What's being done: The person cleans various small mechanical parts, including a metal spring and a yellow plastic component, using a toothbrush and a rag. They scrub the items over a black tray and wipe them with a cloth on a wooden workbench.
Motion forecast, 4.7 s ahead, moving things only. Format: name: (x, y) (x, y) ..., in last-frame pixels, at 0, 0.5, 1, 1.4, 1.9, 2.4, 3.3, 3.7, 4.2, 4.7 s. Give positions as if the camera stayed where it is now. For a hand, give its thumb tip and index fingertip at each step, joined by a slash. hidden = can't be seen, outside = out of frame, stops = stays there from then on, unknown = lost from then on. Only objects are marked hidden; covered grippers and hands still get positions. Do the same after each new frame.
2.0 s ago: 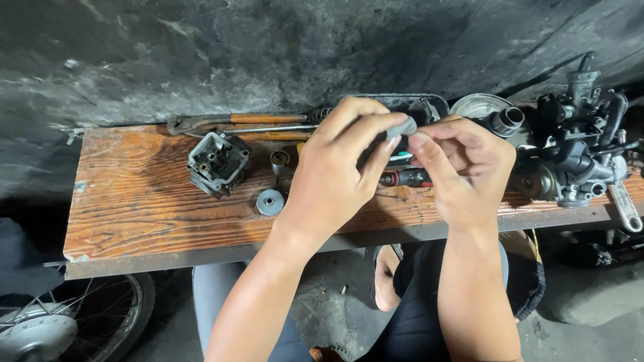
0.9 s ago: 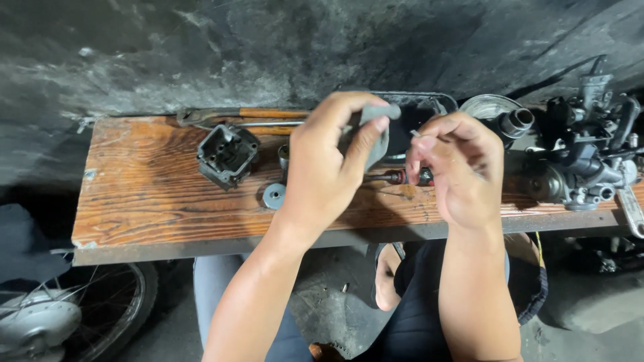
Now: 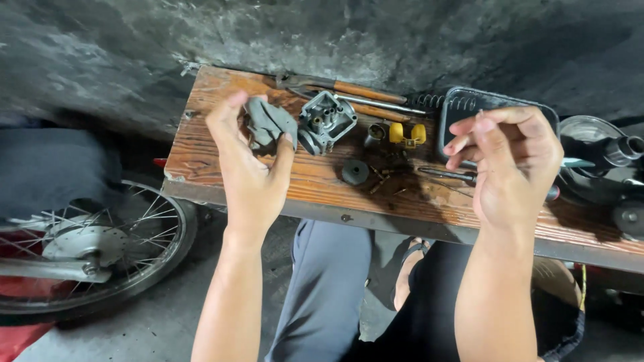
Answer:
gray cloth rag: (269, 125) (275, 146) (274, 145) (265, 143) stops
yellow plastic carburetor float: (408, 135) (408, 135) (408, 135) (408, 135) (408, 135) (408, 135) (422, 130) (484, 113) (494, 122) (495, 125)
green and white toothbrush: (572, 163) (572, 163) (572, 163) (572, 163) (572, 163) (572, 163) (588, 151) (611, 160) (633, 148) (620, 153)
small thin metal pin: (480, 114) (498, 136) hidden hidden hidden hidden hidden (349, 164) stops
left hand: (283, 136)/(244, 98) (278, 142)/(276, 120) (284, 141)/(270, 116) (313, 174)/(314, 173) (317, 176)/(318, 179) (394, 171)/(403, 157) (414, 148)/(411, 135) (476, 142)/(477, 125) (485, 141)/(493, 120) (486, 145)/(498, 106)
right hand: (481, 119)/(482, 126) (508, 134)/(497, 148) (377, 170)/(375, 170) (334, 169)/(335, 176) (343, 162)/(333, 162) (603, 161)/(622, 145) (536, 161)/(523, 154) (610, 179)/(583, 175) stops

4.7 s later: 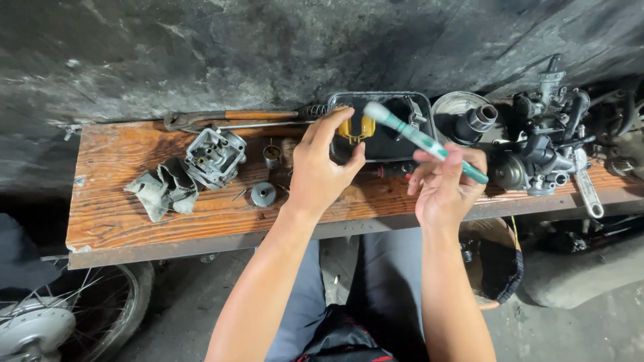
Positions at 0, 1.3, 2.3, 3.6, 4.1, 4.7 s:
yellow plastic carburetor float: (356, 128) (355, 132) (354, 129) (361, 115) (353, 114) (354, 119)
green and white toothbrush: (427, 143) (407, 154) (420, 147) (432, 151) (407, 159) (400, 156)
left hand: (360, 144)/(353, 111) (372, 146)/(351, 121) (353, 134)/(345, 110) (353, 135)/(341, 110) (354, 138)/(335, 104) (353, 135)/(336, 114)
right hand: (460, 152)/(449, 149) (436, 162)/(435, 167) (449, 162)/(437, 157) (460, 161)/(449, 158) (429, 166)/(419, 164) (419, 167)/(413, 163)

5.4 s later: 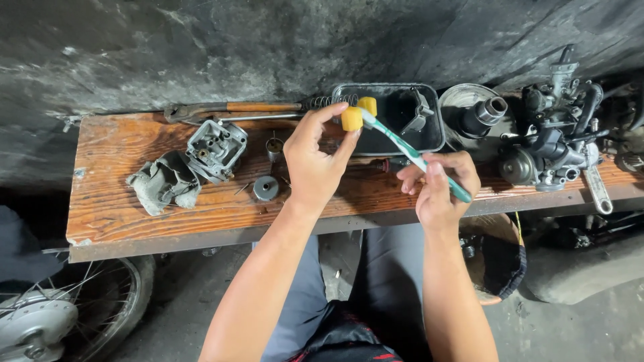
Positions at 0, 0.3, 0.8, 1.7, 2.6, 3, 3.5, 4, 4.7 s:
green and white toothbrush: (414, 155) (419, 139) (421, 153) (430, 137) (433, 149) (431, 140) (414, 150) (442, 139) (437, 145)
left hand: (356, 125)/(344, 102) (356, 127)/(345, 108) (363, 127)/(358, 105) (365, 134)/(349, 108) (368, 135)/(363, 119) (368, 133)/(354, 101) (370, 134)/(352, 96) (368, 132)/(361, 111) (374, 135)/(357, 125)
right hand: (439, 163)/(428, 157) (433, 159)/(430, 151) (433, 147)/(426, 150) (462, 155)/(449, 147) (458, 150)/(444, 145) (465, 158)/(452, 149) (449, 160)/(436, 154) (478, 157)/(465, 150) (477, 164)/(461, 155)

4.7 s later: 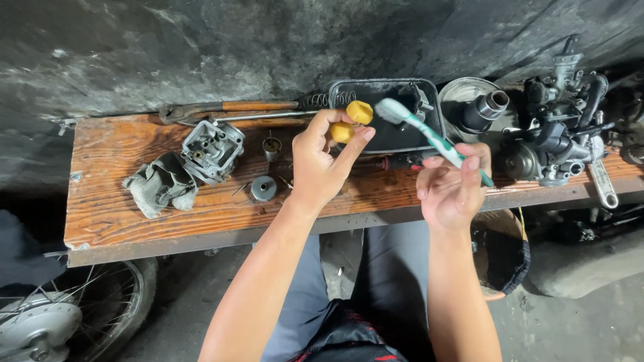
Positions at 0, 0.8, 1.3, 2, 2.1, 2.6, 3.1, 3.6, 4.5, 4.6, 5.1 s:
yellow plastic carburetor float: (350, 122) (354, 127) (356, 130) (356, 130) (359, 131) (367, 134) (363, 132) (370, 134) (375, 137) (374, 133) (366, 134)
green and white toothbrush: (437, 142) (417, 141) (421, 144) (422, 145) (434, 143) (424, 145) (437, 137) (423, 141) stops
left hand: (371, 132)/(354, 123) (369, 129)/(358, 114) (368, 127)/(359, 96) (356, 124)/(357, 95) (359, 125)/(353, 94) (366, 129)/(354, 118) (360, 124)/(356, 112) (365, 128)/(355, 117) (371, 132)/(368, 118) (369, 131)/(368, 116) (341, 121)/(354, 105)
right hand: (478, 161)/(461, 151) (453, 157)/(439, 149) (444, 145)/(433, 141) (453, 148)/(438, 141) (471, 153)/(456, 145) (463, 156)/(447, 150) (469, 145)/(457, 136) (468, 160)/(532, 141) (387, 160)/(404, 134) (376, 150)/(392, 127) (356, 144)/(370, 134)

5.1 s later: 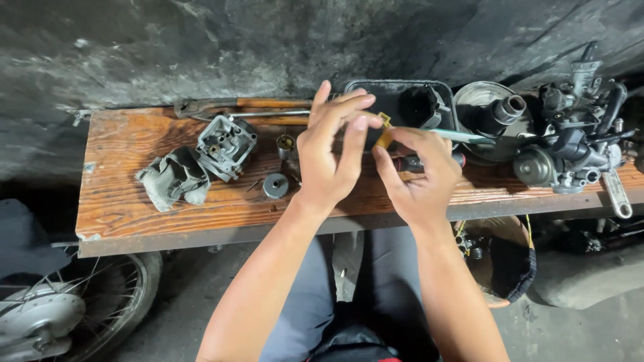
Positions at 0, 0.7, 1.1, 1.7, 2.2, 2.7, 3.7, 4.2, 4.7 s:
gray cloth rag: (174, 178) (174, 178) (147, 186) (359, 199) (367, 176) (410, 185) (390, 192) (379, 194) (379, 193)
yellow plastic carburetor float: (382, 133) (346, 137) (311, 156) (368, 214) (365, 184) (385, 179) (397, 175) (378, 178) (362, 181)
left hand: (360, 118)/(374, 103) (190, 174)/(166, 157) (128, 192)/(125, 189) (333, 200)/(363, 163) (347, 166)/(369, 146) (361, 158)/(366, 142) (367, 200)/(358, 175) (363, 191)/(363, 157) (335, 172)/(352, 150)
right hand: (372, 142)/(386, 133) (353, 159)/(368, 142) (317, 178)/(329, 158) (364, 224)/(379, 198) (368, 218)/(391, 165) (439, 183)/(432, 172) (418, 186)/(429, 178) (402, 185)/(402, 180) (439, 180)/(423, 175)

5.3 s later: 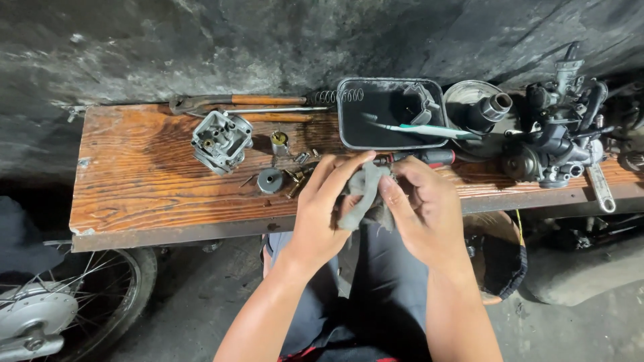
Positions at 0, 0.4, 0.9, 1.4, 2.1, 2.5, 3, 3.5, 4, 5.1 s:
gray cloth rag: (369, 194) (345, 190) (373, 195) (377, 213) (366, 202) (367, 200) (363, 207) (396, 209) (357, 211) (364, 189)
yellow plastic carburetor float: (363, 187) (368, 194) (370, 202) (372, 211) (371, 198) (373, 193) (376, 193) (382, 194) (375, 199) (355, 176)
left hand: (360, 186)/(369, 152) (349, 181)/(364, 165) (385, 202)/(376, 167) (375, 196)/(385, 177) (370, 205)/(361, 157) (369, 192)/(350, 188) (360, 206)/(359, 151) (389, 216)/(375, 166) (397, 232)/(354, 185) (357, 181)/(343, 174)
right hand: (384, 180)/(384, 185) (389, 177)/(386, 199) (391, 173)/(390, 196) (393, 174)/(390, 198) (387, 173)/(381, 194) (392, 175)/(386, 182) (401, 174)/(392, 194) (414, 167)/(406, 182) (390, 209)/(381, 204) (391, 186)/(384, 177)

